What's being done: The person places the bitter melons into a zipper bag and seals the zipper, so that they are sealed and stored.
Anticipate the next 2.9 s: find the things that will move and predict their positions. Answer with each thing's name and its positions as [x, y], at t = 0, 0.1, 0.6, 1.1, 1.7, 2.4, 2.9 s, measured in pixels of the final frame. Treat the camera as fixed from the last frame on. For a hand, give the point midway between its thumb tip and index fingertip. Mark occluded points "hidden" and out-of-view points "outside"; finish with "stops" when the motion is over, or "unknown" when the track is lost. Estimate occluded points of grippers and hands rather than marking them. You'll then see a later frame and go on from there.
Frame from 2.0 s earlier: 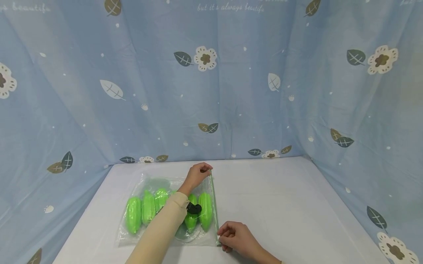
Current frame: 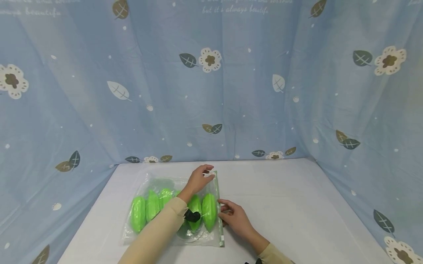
clear zipper bag of green bitter melons: [175, 209] [175, 209] [181, 209] [187, 208] [196, 208] [204, 208] [211, 206]
left hand: [211, 173] [211, 174] [215, 184] [212, 189] [204, 198] [194, 201] [186, 200]
right hand: [215, 209] [216, 209] [222, 208] [228, 206] [235, 205] [243, 204] [249, 203]

